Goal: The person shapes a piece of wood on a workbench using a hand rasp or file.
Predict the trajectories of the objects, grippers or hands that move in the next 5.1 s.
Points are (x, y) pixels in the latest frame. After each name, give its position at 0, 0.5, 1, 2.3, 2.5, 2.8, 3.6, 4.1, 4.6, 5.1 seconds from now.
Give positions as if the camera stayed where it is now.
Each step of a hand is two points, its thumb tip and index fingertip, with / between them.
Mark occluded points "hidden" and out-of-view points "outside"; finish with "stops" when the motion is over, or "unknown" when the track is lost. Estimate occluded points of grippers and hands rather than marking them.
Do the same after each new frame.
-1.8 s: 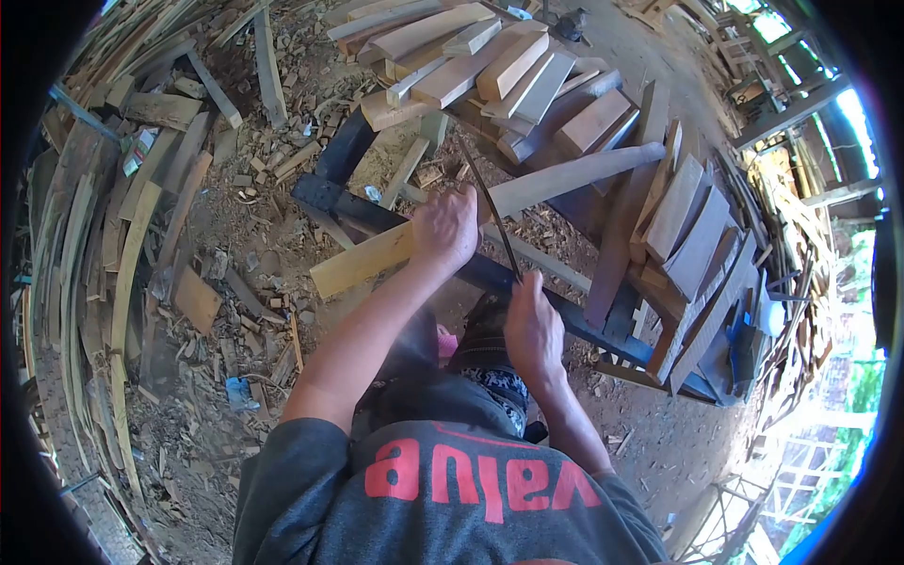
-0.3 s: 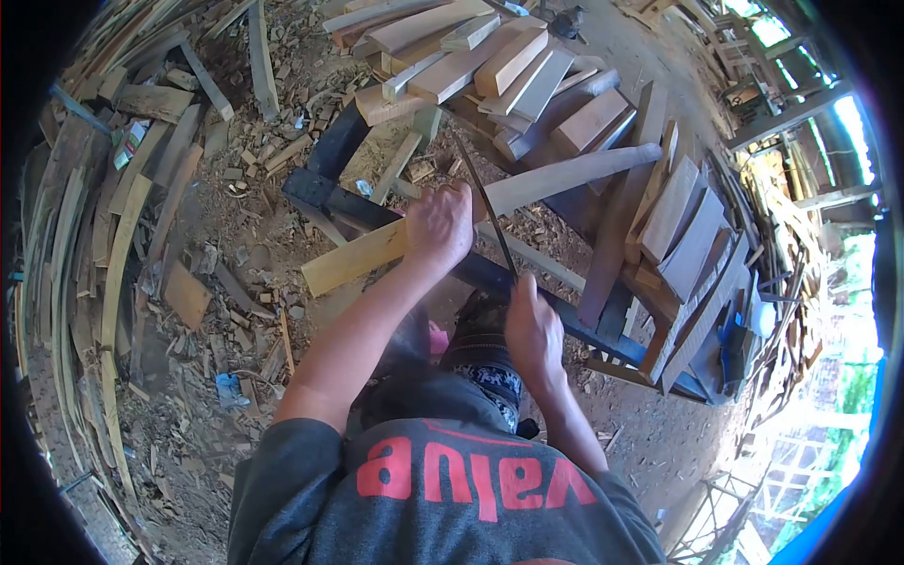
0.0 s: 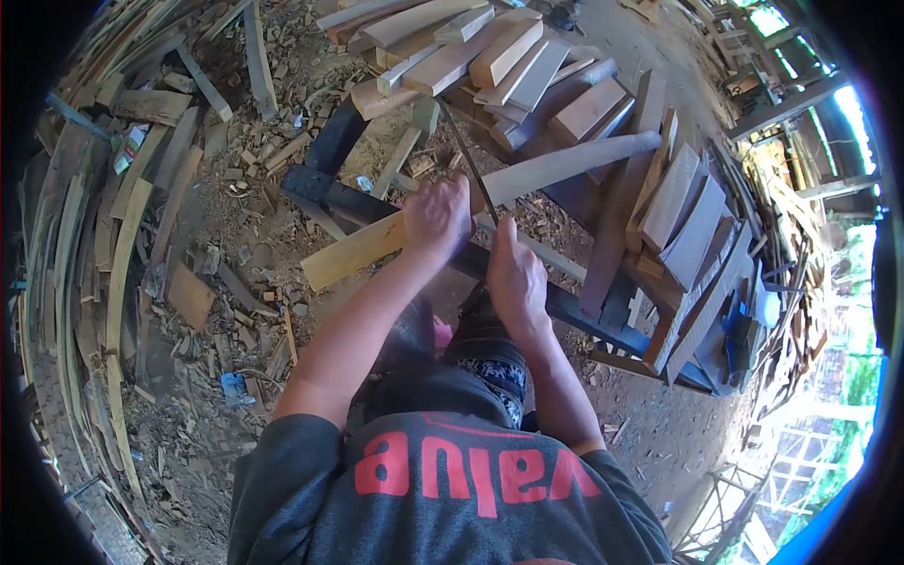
thin-bladed hand saw: (472, 167) (483, 188) (512, 200) (490, 174) (510, 221) (503, 204) (506, 202) (514, 227) (511, 218) (503, 194)
left hand: (463, 209)/(453, 194) (462, 207)/(456, 194) (484, 212)/(471, 198) (468, 158)/(445, 187) stops
right hand: (504, 254)/(507, 243) (506, 256)/(512, 252) (531, 261)/(536, 253) (511, 260)/(518, 252) (526, 292)/(531, 288) (516, 271)/(523, 267) (520, 270)/(524, 266) (524, 288)/(531, 282) (523, 280)/(525, 276) (517, 259)/(521, 254)

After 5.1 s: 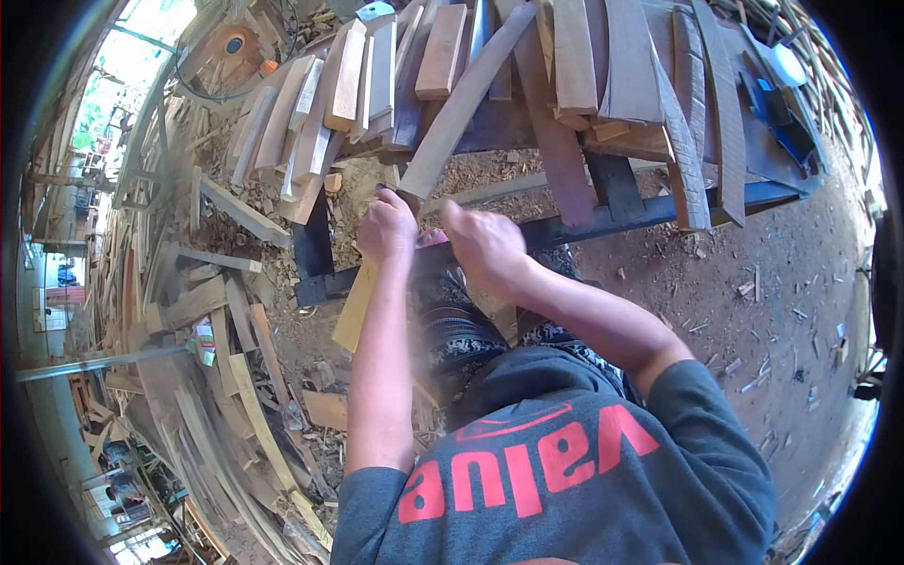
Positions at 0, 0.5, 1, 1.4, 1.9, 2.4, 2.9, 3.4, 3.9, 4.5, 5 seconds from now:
thin-bladed hand saw: (410, 198) (404, 195) (426, 206) (429, 206) (438, 210) (424, 204) (412, 195) (412, 195) (429, 206) (412, 196) (408, 194)
right hand: (468, 234)/(468, 227) (463, 233)/(463, 224) (484, 247)/(484, 237) (484, 244)/(484, 235) (489, 251)/(490, 242) (475, 246)/(476, 236) (465, 238)/(468, 228) (465, 232)/(466, 228) (480, 247)/(482, 236) (463, 240)/(465, 230) (458, 231)/(459, 221)

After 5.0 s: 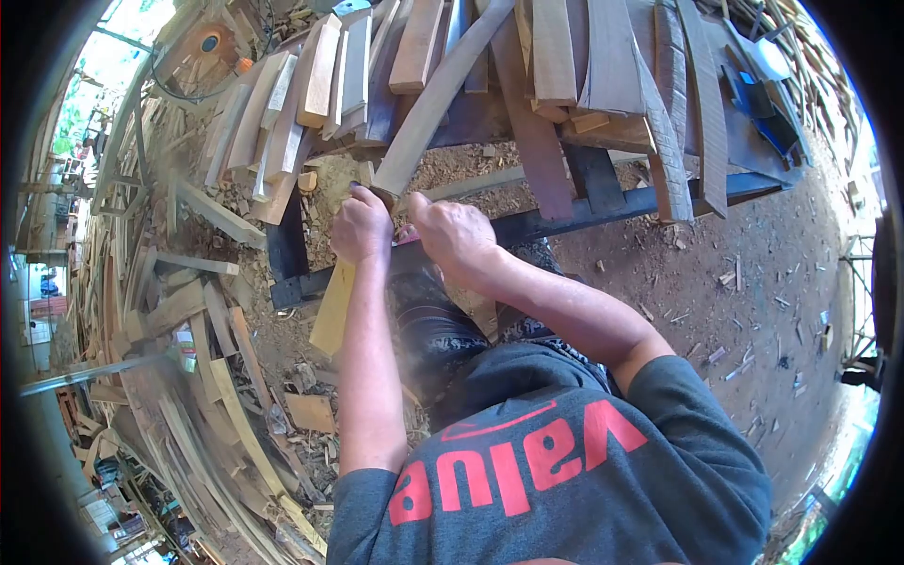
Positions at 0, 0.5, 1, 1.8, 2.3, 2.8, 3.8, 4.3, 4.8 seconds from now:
thin-bladed hand saw: (381, 191) (400, 199) (403, 201) (393, 196) (377, 188) (379, 189) (386, 193) (367, 184) (365, 183)
right hand: (434, 227)/(435, 218) (455, 237)/(454, 229) (451, 234)/(451, 227) (445, 231)/(444, 221) (431, 223)/(432, 216) (441, 227)/(442, 221) (451, 233)/(453, 225) (433, 221)/(434, 213) (432, 223)/(432, 217)

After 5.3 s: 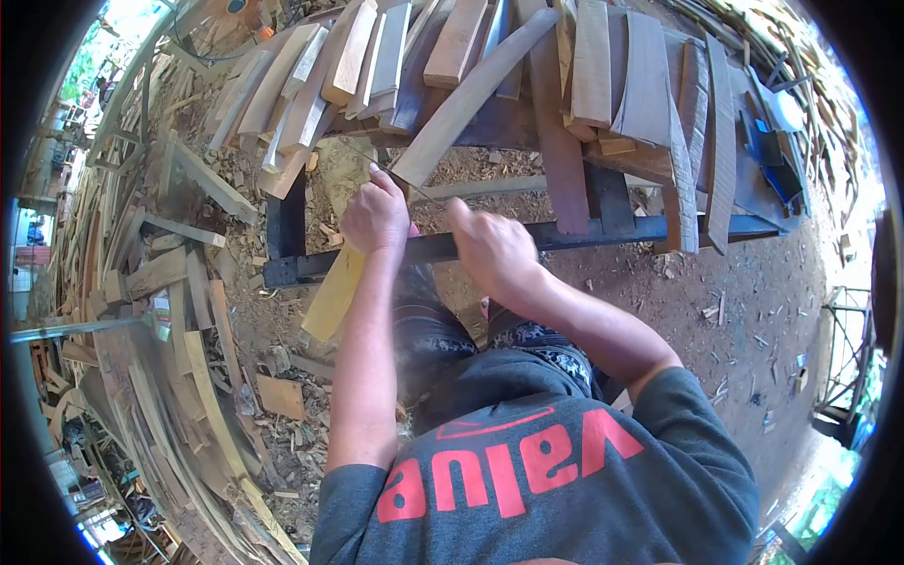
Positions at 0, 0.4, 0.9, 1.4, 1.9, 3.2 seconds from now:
right hand: (467, 233)/(469, 224) (463, 230)/(464, 222) (472, 239)/(474, 230) (474, 242)/(475, 233) (456, 226)/(459, 219) (447, 219)/(450, 215)

